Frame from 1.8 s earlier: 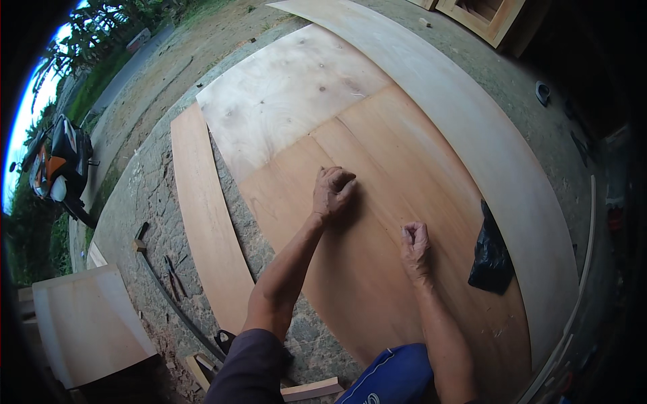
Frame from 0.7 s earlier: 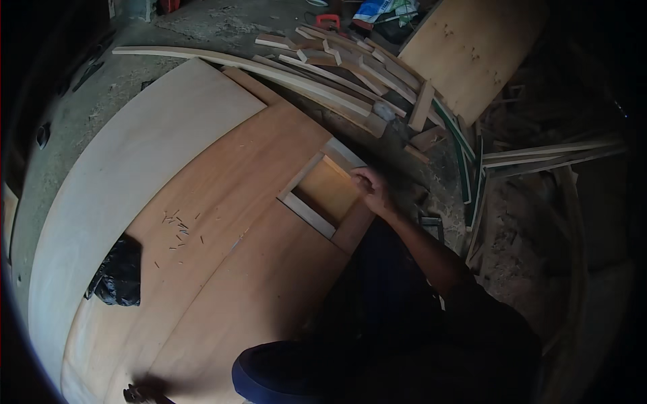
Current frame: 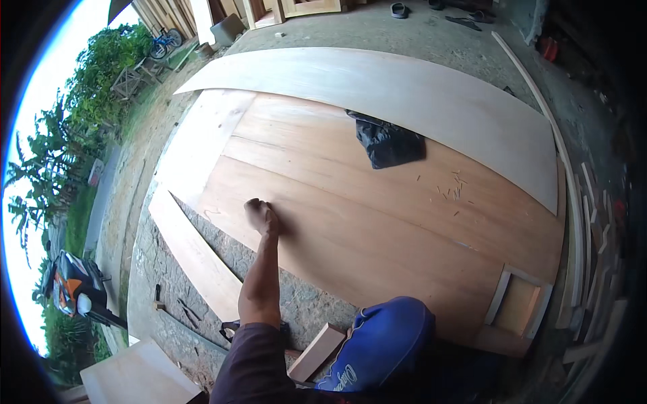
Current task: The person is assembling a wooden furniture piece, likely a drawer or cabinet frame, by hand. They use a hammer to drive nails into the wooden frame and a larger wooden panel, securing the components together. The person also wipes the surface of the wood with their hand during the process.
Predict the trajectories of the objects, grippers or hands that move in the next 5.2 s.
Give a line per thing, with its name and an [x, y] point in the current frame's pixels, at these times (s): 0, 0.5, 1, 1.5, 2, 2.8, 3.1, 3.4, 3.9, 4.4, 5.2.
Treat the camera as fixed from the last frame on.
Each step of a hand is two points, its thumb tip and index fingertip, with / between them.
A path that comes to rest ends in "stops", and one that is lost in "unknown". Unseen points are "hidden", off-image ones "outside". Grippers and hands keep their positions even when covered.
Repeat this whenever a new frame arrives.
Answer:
hammer with green handle: hidden [493, 208] [251, 175] [238, 167] [226, 168] [235, 164] [219, 159] [213, 161] [221, 170] [228, 169] [470, 301]
left hand: [262, 203]/[258, 200] [221, 184]/[218, 185] [224, 175]/[220, 176] [226, 172]/[221, 171] [226, 174]/[221, 173] [234, 181]/[223, 180] [232, 181]/[222, 181] unknown
right hand: [484, 401]/[491, 401] [487, 230]/[490, 223] [266, 186]/[260, 173] [250, 176]/[244, 163] [239, 175]/[233, 163] [248, 176]/[243, 162] [239, 176]/[230, 160] [236, 174]/[224, 157] [242, 178]/[228, 164] [252, 178]/[239, 166] [454, 320]/[468, 308]

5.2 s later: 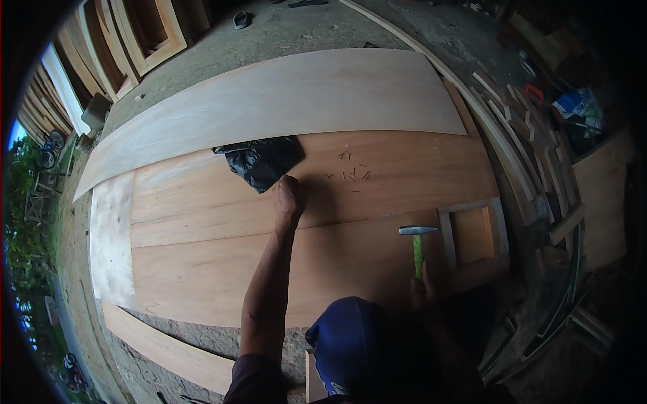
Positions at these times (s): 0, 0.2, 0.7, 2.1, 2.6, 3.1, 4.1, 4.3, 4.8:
hammer with green handle: [419, 257] [424, 258] [453, 242] [442, 223] [455, 234] [449, 230] [445, 216] [455, 226] [449, 225]
left hand: [296, 185]/[293, 188] [293, 181]/[289, 186] [342, 193]/[344, 190] [422, 211]/[419, 197] [410, 307]/[430, 266] [409, 307]/[429, 267] [408, 303]/[426, 266] [412, 299]/[430, 264] [408, 302]/[425, 266]
right hand: [413, 282]/[421, 263] [424, 283]/[433, 261] [447, 270]/[457, 249] [447, 255]/[451, 232] [456, 265]/[462, 244] [448, 257]/[454, 236] [448, 254]/[461, 230] [454, 255]/[465, 235] [439, 254]/[453, 233]

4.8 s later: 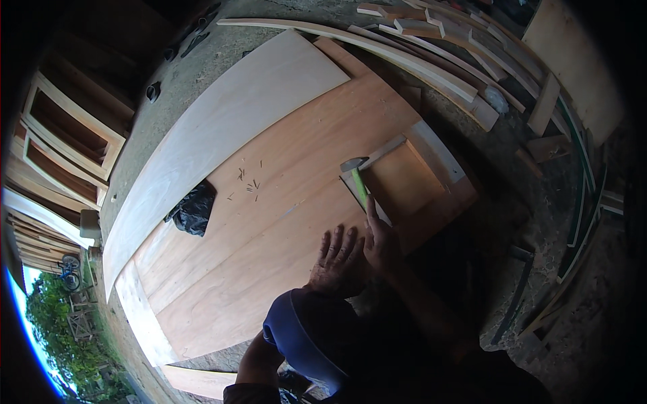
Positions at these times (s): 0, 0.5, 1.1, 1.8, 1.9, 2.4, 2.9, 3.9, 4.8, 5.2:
hammer with green handle: [361, 188] [366, 185] [349, 196] [344, 180] [351, 192] [375, 191] [382, 189] [240, 247] [231, 261] [227, 264]
small metal nail: hidden hidden hidden hidden hidden hidden hidden [250, 275] [224, 261] [223, 262]
left hand: [363, 280]/[360, 240] [361, 278]/[358, 241] [363, 284]/[358, 242] [363, 279]/[359, 237] [368, 282]/[366, 240] [258, 212]/[253, 209] [253, 191]/[251, 183] [250, 277]/[244, 278] [226, 261]/[221, 263] [226, 261]/[221, 264]
right hand: [365, 222]/[369, 194] [360, 224]/[369, 196] [358, 224]/[364, 195] [364, 224]/[358, 188] [373, 227]/[368, 190] [381, 219]/[383, 196] [386, 214]/[389, 192] [260, 270]/[262, 269] [258, 273]/[238, 259] [260, 274]/[233, 262]

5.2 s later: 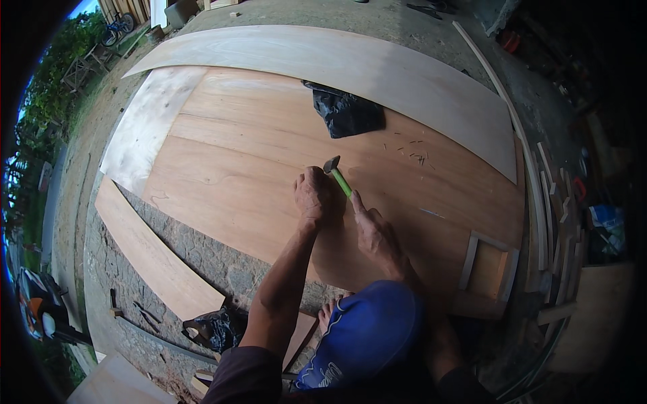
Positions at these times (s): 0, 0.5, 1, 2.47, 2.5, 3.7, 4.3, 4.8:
hammer with green handle: [345, 187] [346, 182] [334, 185] [433, 229] [433, 228] [417, 209] [403, 214] [402, 208]
left hand: [330, 178]/[321, 175] [315, 182]/[308, 158] [325, 186]/[303, 160] [383, 150]/[380, 147] [387, 156]/[384, 153] [374, 192]/[370, 188] [375, 196]/[374, 189] [378, 196]/[374, 184]
right hand: [361, 224]/[356, 193] [359, 221]/[357, 191] [354, 216]/[348, 185] [422, 252]/[434, 235] [422, 252]/[435, 235] [400, 235]/[402, 222] [401, 248]/[410, 225] [407, 248]/[413, 220]

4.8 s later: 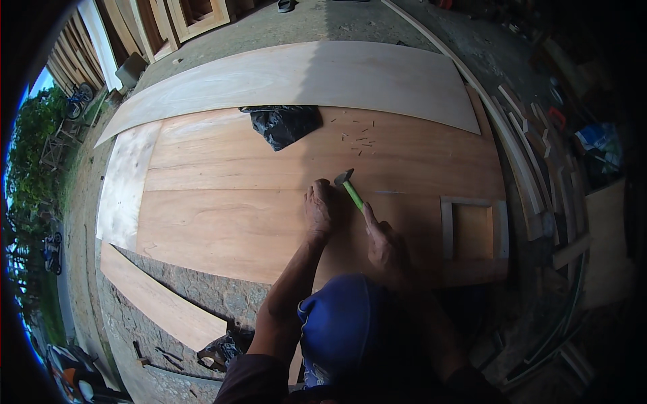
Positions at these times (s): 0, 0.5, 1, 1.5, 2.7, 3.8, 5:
hammer with green handle: [355, 197] [350, 197] [357, 192] [343, 198] [425, 216] [408, 205] [403, 200]
small metal nail: hidden hidden hidden hidden [373, 182] [387, 186] hidden
left hand: [336, 192]/[327, 183] [319, 190]/[310, 165] [317, 191]/[310, 166] [315, 189]/[308, 164] [368, 185]/[370, 180] [386, 196]/[387, 187] [365, 189]/[359, 160]
right hand: [373, 234]/[368, 205] [369, 230]/[366, 205] [368, 229]/[370, 200] [366, 232]/[359, 202] [415, 243]/[426, 225] [412, 244]/[418, 217] [411, 239]/[415, 213]

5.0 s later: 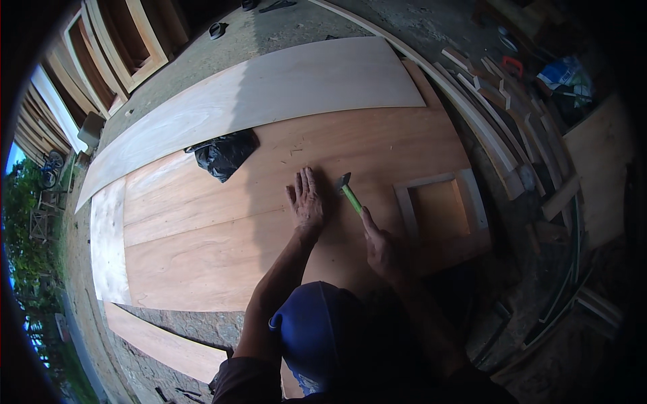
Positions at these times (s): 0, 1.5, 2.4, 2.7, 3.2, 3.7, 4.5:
hammer with green handle: [353, 199] [377, 206] [311, 204] [231, 224] [202, 224] [194, 227] [208, 226]
left hand: [320, 195]/[306, 169] [273, 159]/[274, 159] [210, 235]/[200, 230] [205, 238]/[199, 235] [209, 230]/[205, 226] [206, 241]/[191, 230] [206, 236]/[188, 227]
right hand: [371, 236]/[368, 209] [380, 233]/[384, 210] [324, 233]/[320, 207] [258, 244]/[240, 223] [231, 237]/[213, 223] [225, 241]/[208, 225] [242, 240]/[217, 223]

